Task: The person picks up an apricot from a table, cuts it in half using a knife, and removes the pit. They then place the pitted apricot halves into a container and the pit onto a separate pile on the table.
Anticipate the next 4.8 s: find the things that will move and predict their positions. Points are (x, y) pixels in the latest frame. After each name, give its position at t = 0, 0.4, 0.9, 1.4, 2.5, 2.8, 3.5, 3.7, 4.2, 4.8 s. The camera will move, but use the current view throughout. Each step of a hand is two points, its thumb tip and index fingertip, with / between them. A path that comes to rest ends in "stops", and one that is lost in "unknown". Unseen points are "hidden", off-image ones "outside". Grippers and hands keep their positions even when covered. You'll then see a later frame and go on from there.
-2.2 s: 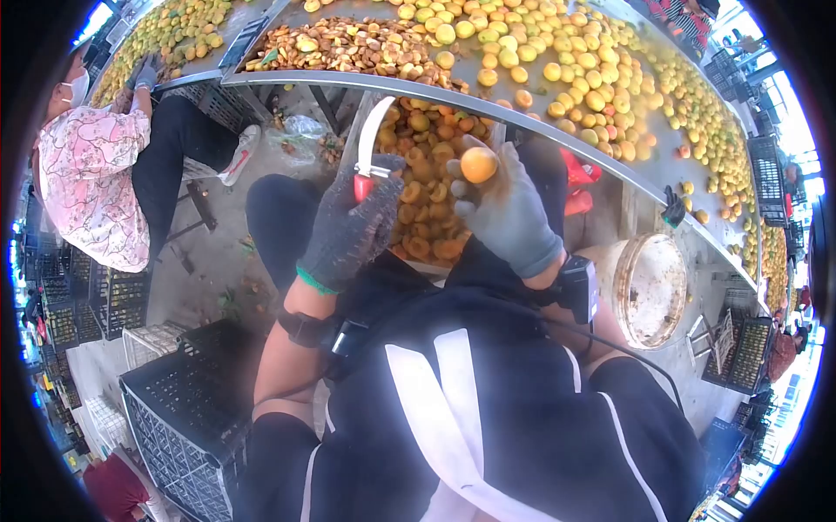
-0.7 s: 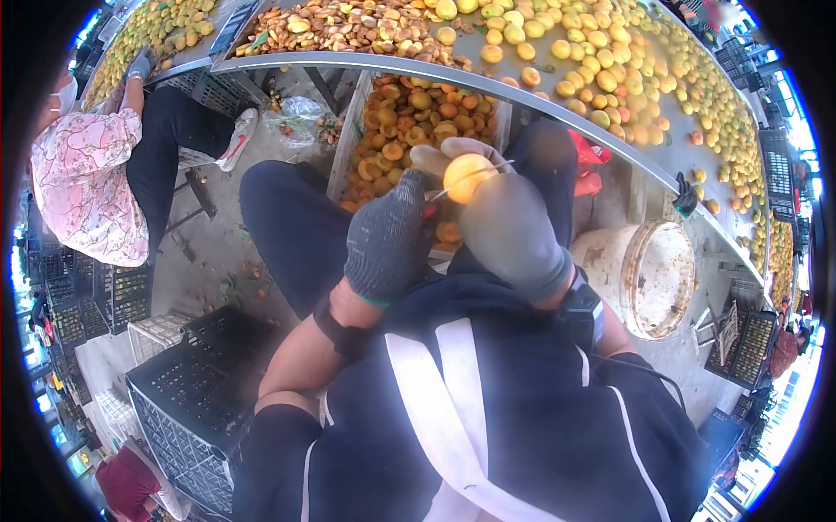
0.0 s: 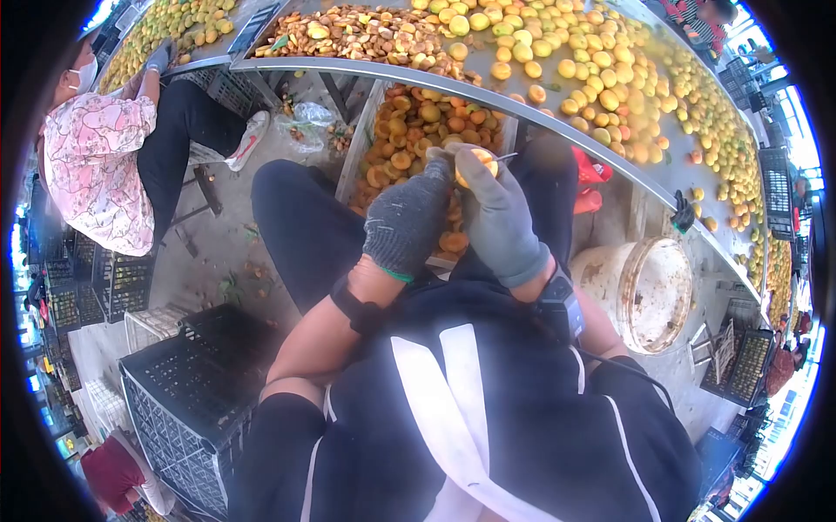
red-handled curved knife: (452, 174) (450, 193) (433, 193) (417, 203) (432, 185) (430, 196) (412, 194) (377, 180) (366, 154) (401, 154)
orange apricot: (477, 166) (488, 173) (451, 207) (462, 195) (460, 172) (463, 183) (449, 213) (456, 203) (476, 199) (466, 191)
left hand: (444, 196)/(438, 171) (445, 216)/(435, 188) (457, 230)/(445, 164) (443, 228)/(434, 175) (420, 201)/(419, 168) (432, 214)/(428, 184) (456, 218)/(438, 178) (434, 190)/(421, 165) (397, 157)/(396, 152) (424, 169)/(385, 138)
right hand: (467, 159)/(451, 143) (478, 182)/(466, 149) (460, 219)/(436, 203) (477, 194)/(454, 177) (455, 173)/(454, 155) (463, 185)/(452, 165) (431, 228)/(444, 192) (452, 211)/(445, 182) (486, 188)/(465, 179) (476, 184)/(466, 173)

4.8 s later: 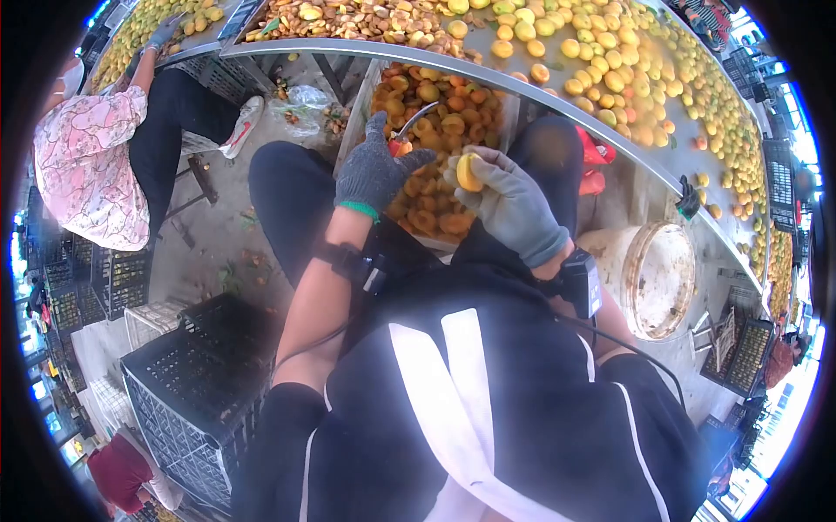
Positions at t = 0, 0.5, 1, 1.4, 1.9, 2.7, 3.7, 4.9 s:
red-handled curved knife: (400, 134) (400, 133) (397, 132) (362, 116) (335, 124) (343, 141) (344, 147) (302, 123)
orange apricot: (469, 172) (461, 204) (446, 188) (448, 210) (447, 224) (446, 202) (431, 217) (454, 186)
orange apricot half: (402, 150) (413, 157) (424, 166) hidden hidden hidden hidden hidden
left hand: (424, 150)/(382, 118) (423, 151)/(394, 122) (419, 141)/(403, 116) (402, 117)/(416, 105) (354, 107)/(378, 90) (380, 121)/(402, 114) (386, 136)/(406, 135) (317, 99)/(330, 95)
right hand: (480, 165)/(469, 154) (455, 175)/(436, 176) (427, 162)/(425, 156) (441, 178)/(414, 190) (447, 183)/(417, 198) (451, 199)/(433, 174) (423, 231)/(409, 191) (453, 183)/(438, 174)

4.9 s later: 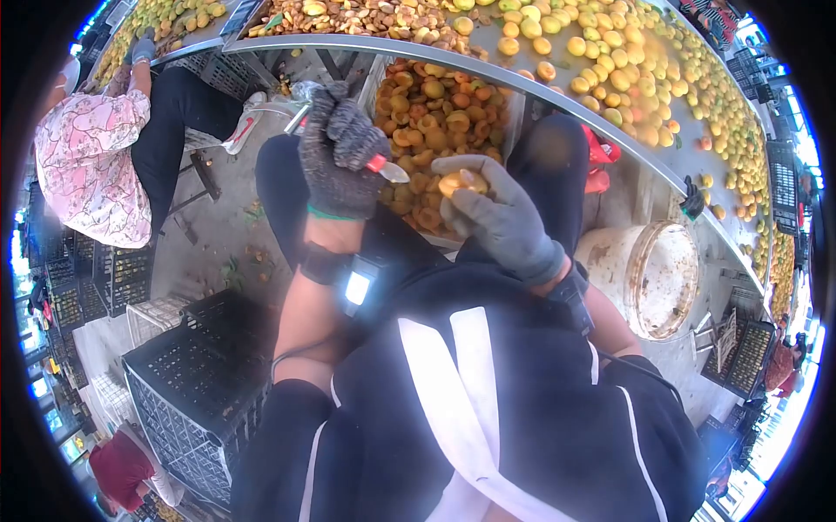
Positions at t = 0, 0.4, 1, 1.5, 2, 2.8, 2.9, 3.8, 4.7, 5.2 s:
red-handled curved knife: (307, 120) (328, 130) (361, 151) (377, 158) (375, 160) (376, 148) (385, 151) (430, 164) (438, 165) (472, 154)
orange apricot: (461, 185) (459, 186) (470, 179) (482, 184) (484, 181) hidden hidden hidden hidden hidden
yellow-green apricot: hidden hidden hidden hidden hidden hidden hidden hidden (582, 26) (500, 157)
left hand: (322, 96)/(336, 91) (350, 115)/(368, 115) (397, 140)/(408, 142) (411, 154)/(420, 156) (406, 159)/(414, 162) (405, 146)/(410, 151) (413, 149)/(417, 155) (453, 168)/(450, 171) (458, 172)/(455, 174) (479, 174)/(461, 155)
right hand: (461, 182)/(445, 172) (470, 160)/(446, 165) (476, 183)/(457, 153) (483, 176)/(463, 152) (481, 135)/(448, 140) (441, 117)/(440, 115) (457, 118)/(456, 113) (607, 70)/(609, 59) (577, 33)/(586, 21) (493, 138)/(477, 133)

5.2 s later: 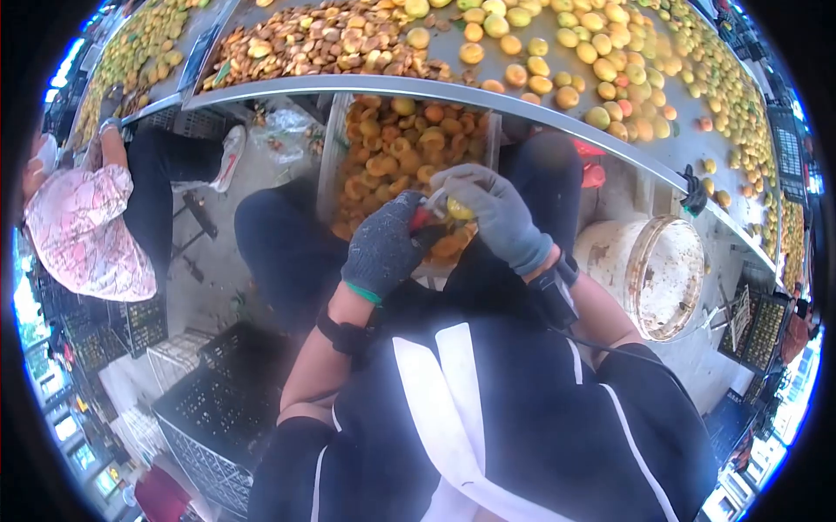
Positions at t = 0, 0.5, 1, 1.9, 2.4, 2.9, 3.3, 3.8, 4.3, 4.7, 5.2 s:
red-handled curved knife: (431, 205) (448, 221) (444, 235) (408, 185) (419, 254) (425, 274) (422, 281) (417, 237) (428, 223) (434, 225) (320, 212)
yellow-green apricot: (460, 206) (467, 226) (465, 240) (502, 191) (512, 220) (497, 265) (492, 281) (469, 236) (468, 226) (468, 227) (485, 171)
left hand: (440, 227)/(421, 206) (444, 259)/(441, 235) (450, 265)/(428, 247) (446, 236)/(443, 204) (435, 285)/(429, 244) (443, 298)/(427, 270) (426, 300)/(430, 276) (415, 255)/(408, 237) (440, 243)/(425, 231) (442, 246)/(429, 232) (375, 225)/(372, 214)
right hand: (449, 187)/(434, 182) (480, 203)/(452, 191) (491, 213)/(456, 204) (535, 166)/(498, 153) (512, 249)/(502, 172) (464, 304)/(473, 220) (457, 325)/(472, 253) (458, 255)/(445, 205) (473, 231)/(435, 189) (486, 226)/(435, 177) (489, 176)/(480, 133)

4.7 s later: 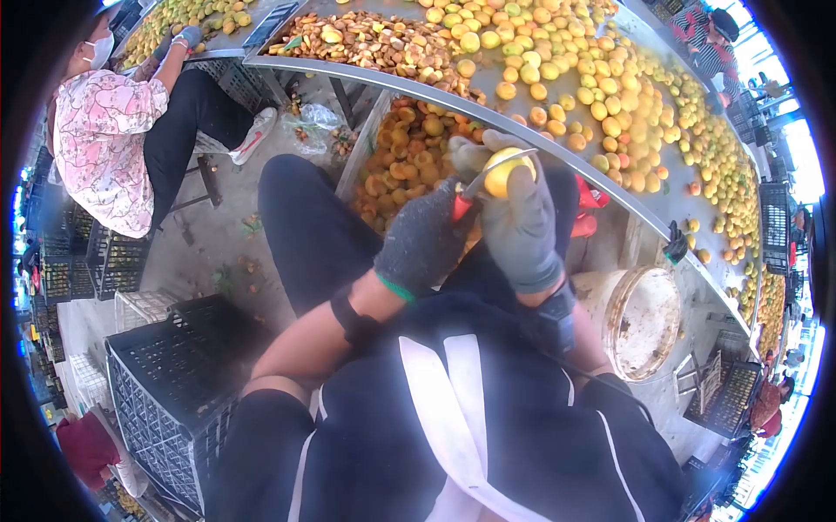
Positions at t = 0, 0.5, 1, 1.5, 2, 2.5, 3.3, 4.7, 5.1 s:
red-handled curved knife: (468, 193) (385, 150) (437, 221) (433, 227) (437, 223) (454, 214) (440, 193) (441, 207) (441, 206)
yellow-green apricot: (509, 174) (516, 158) (506, 202) (501, 210) (503, 212) (499, 189) (468, 179) (464, 192) (462, 193)
left hand: (471, 212)/(461, 199) (429, 171)/(426, 165) (440, 235)/(440, 220) (417, 230)/(430, 202) (417, 228)/(433, 196) (439, 231)/(436, 197) (423, 214)/(422, 186) (421, 223)/(423, 198) (419, 221)/(423, 193)
right hand: (527, 168)/(490, 138) (520, 159)/(516, 132) (471, 222)/(495, 169) (463, 231)/(479, 188) (471, 227)/(484, 187) (488, 187)/(475, 161) (488, 168)/(454, 154) (475, 197)/(449, 170) (471, 186)/(445, 168)

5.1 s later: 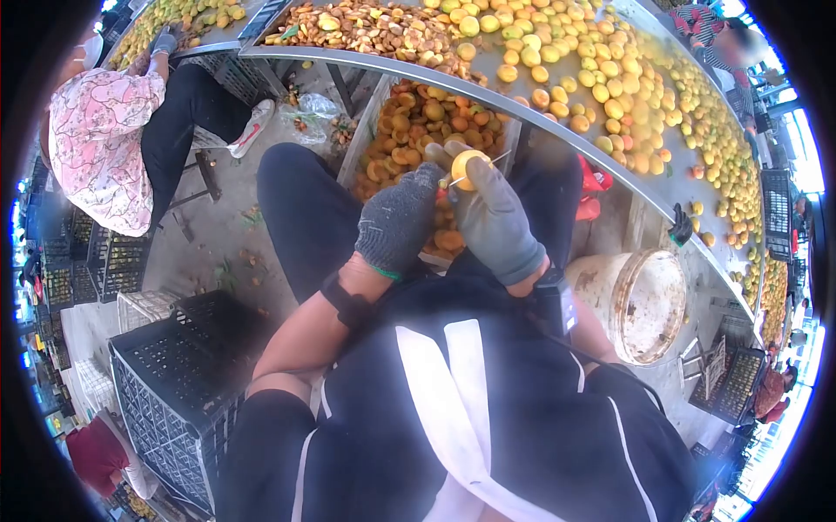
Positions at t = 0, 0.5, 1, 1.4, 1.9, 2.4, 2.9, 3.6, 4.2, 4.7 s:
red-handled curved knife: (448, 185) (448, 193) (453, 188) (456, 182) (441, 194) (431, 168) (410, 142) (373, 134) (359, 146) (359, 160)
yellow-green apricot: (470, 170) (469, 177) (470, 181) (479, 171) (477, 182) (464, 195) (446, 167) (447, 239) (470, 227) (462, 235)
left hand: (426, 201)/(429, 173) (426, 201)/(430, 179) (424, 204)/(433, 177) (436, 201)/(441, 179) (449, 224)/(446, 216) (451, 197)/(446, 171) (436, 160)/(445, 153) (424, 145)/(441, 131) (394, 123)/(413, 119) (396, 132)/(411, 130)
right hand: (479, 163)/(452, 146) (463, 178)/(456, 157) (468, 177)/(451, 171) (468, 175)/(459, 163) (476, 197)/(469, 158) (456, 206)/(445, 174) (443, 178)/(450, 141) (437, 209)/(418, 218) (449, 240)/(444, 210) (443, 244)/(437, 213)

